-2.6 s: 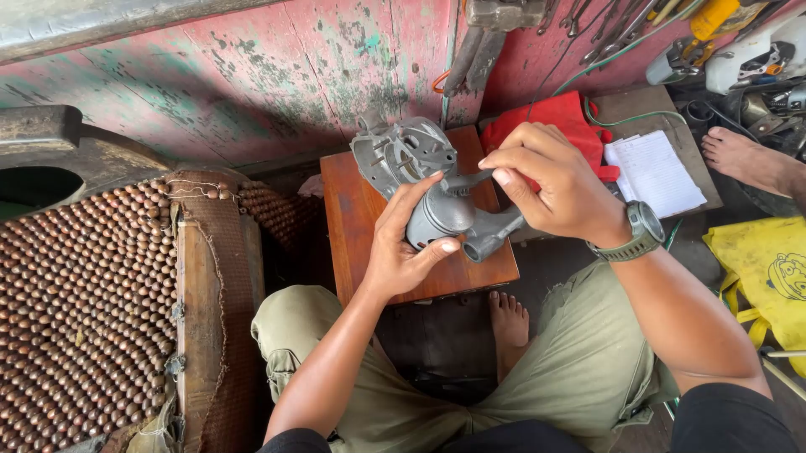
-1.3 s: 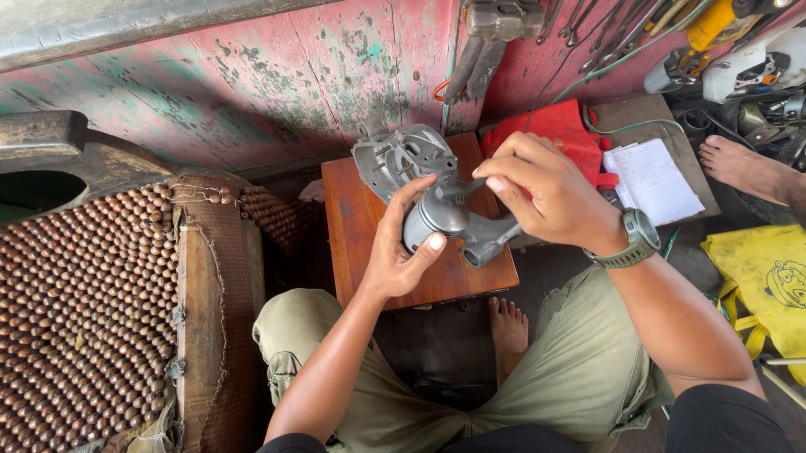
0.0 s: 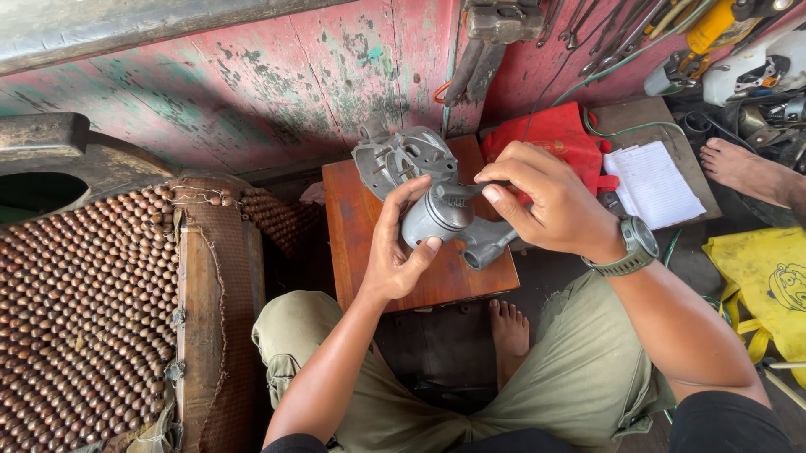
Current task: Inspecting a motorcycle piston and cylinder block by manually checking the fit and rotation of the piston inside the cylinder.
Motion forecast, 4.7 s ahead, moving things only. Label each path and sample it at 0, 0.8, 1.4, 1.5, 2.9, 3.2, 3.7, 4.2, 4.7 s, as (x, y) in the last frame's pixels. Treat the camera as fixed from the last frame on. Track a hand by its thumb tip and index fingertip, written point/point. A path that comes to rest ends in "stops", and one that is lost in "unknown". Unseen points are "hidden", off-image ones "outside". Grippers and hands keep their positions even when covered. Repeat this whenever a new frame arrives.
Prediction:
left hand: (433, 239)/(422, 176) (432, 237)/(418, 178) (436, 237)/(422, 183) (438, 237)/(424, 184) (442, 238)/(430, 186) (438, 238)/(423, 184) stops

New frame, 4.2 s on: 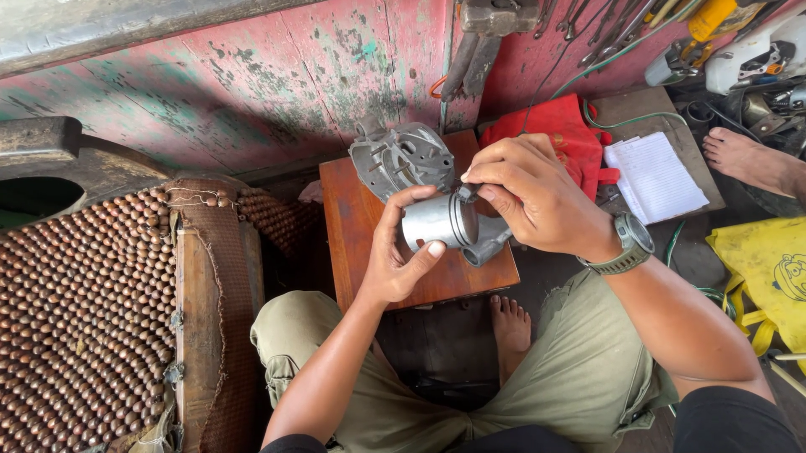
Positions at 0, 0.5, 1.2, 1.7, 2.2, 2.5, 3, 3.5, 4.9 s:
silver metal piston: (438, 223) (435, 219) (428, 216) (425, 216) (430, 221) (428, 219) (427, 216) (422, 213) (418, 211)
left hand: (434, 243)/(423, 190) (430, 240)/(418, 188) (422, 229)/(401, 159) (417, 229)/(396, 158) (421, 239)/(413, 173) (418, 236)/(407, 167) (413, 234)/(397, 166) (410, 230)/(394, 168) (400, 224)/(398, 167)
right hand: (482, 186)/(470, 181) (483, 182)/(467, 178) (480, 186)/(463, 179) (479, 187)/(463, 180) (478, 190)/(464, 185) (478, 189)/(464, 185) (477, 195)/(460, 193) (472, 201)/(458, 198) (470, 197)/(456, 194)

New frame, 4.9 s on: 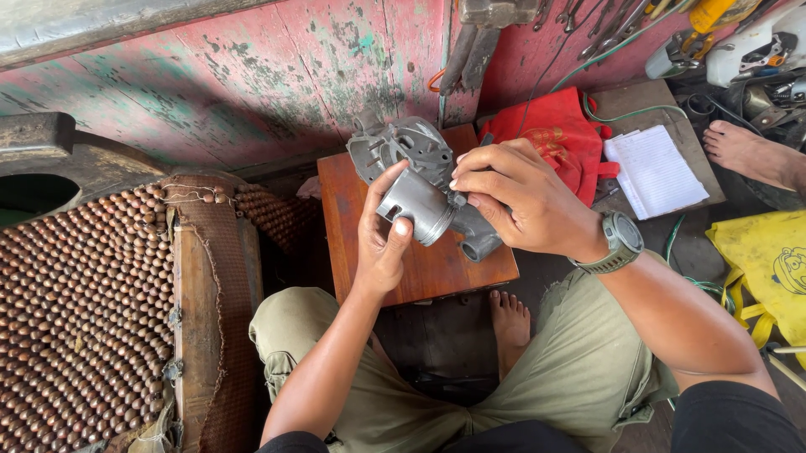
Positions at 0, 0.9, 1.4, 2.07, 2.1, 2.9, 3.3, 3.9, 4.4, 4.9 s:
small dark cleaning brush: (458, 199) (458, 205) (457, 210) (455, 219) (455, 219) (453, 200) (452, 204) (449, 215) (445, 219) (443, 221)
right hand: (470, 192)/(455, 189) (471, 196)/(454, 197) (472, 197)/(452, 198) (466, 205)/(450, 210) (466, 206)/(449, 211) (467, 194)/(452, 191) (466, 196)/(448, 195) (466, 202)/(446, 206) stops

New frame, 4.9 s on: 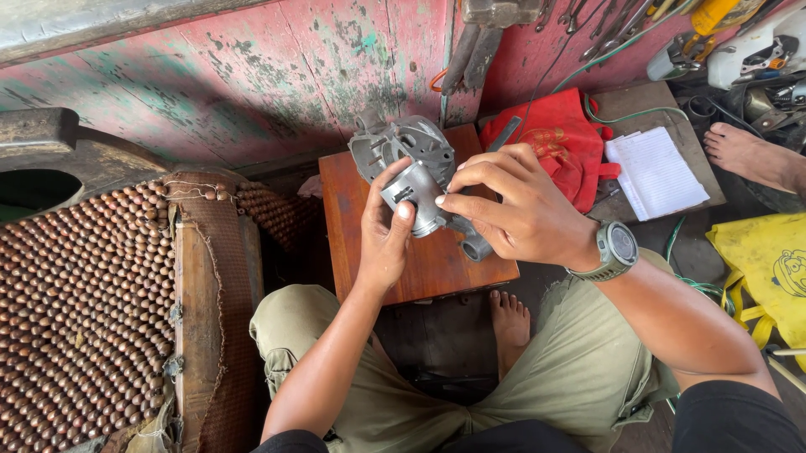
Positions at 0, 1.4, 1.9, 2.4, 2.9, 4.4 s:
small dark cleaning brush: (446, 219) (454, 193) (452, 197) (449, 205) (446, 213) (456, 206)
right hand: (464, 201)/(444, 206) (469, 189)/(450, 183) (470, 190)/(451, 186) (469, 195)/(449, 196) (467, 200)/(446, 204) (473, 193)/(454, 193)

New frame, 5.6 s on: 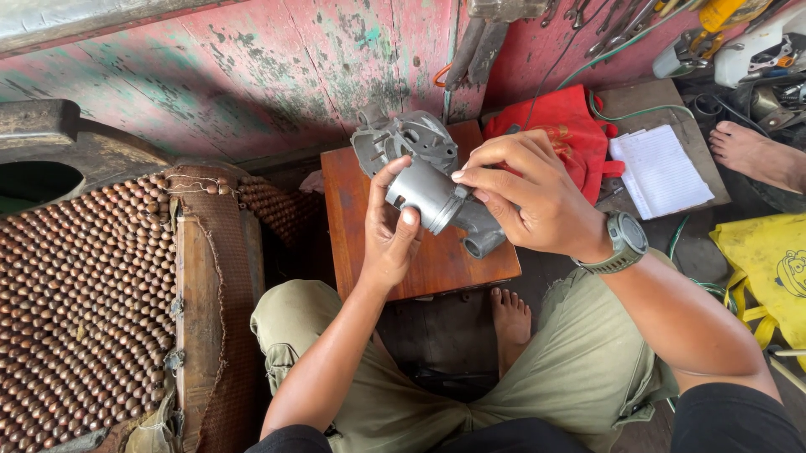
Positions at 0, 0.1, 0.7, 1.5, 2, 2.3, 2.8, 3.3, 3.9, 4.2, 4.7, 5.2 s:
small dark cleaning brush: (462, 191) (462, 189) (465, 187) (462, 207) (465, 197) (467, 180) (469, 189) (469, 197) (463, 189) (462, 191) (466, 190) (468, 196)
left hand: (407, 211)/(403, 161) (407, 212)/(402, 162) (402, 212)/(397, 155) (407, 209)/(402, 162) (401, 213)/(398, 162) (401, 213)/(399, 158) (401, 217)/(393, 153) (411, 226)/(398, 149) stops

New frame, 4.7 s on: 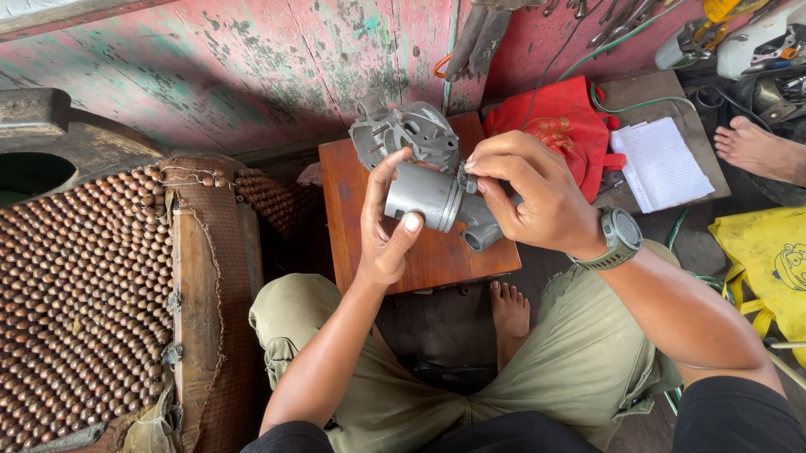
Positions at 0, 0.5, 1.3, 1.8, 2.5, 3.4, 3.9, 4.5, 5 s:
small dark cleaning brush: (469, 182) (470, 189) (470, 179) (463, 184) (467, 181) (467, 184) (468, 186) (466, 194) (521, 178)
left hand: (416, 217)/(403, 149) (415, 220)/(404, 153) (410, 219)/(402, 153) (405, 217)/(400, 150) (413, 212)/(403, 147) (408, 209)/(403, 147) (414, 214)/(404, 148) (410, 209)/(401, 147) (402, 205)/(396, 155)
right hand: (476, 174)/(466, 169) (477, 176)/(468, 174) (477, 172)/(471, 163) (475, 176)/(465, 170) (473, 199)/(478, 170) (467, 205)/(474, 177) (468, 205)/(475, 175) (462, 212)/(468, 184) (472, 239)/(480, 149)

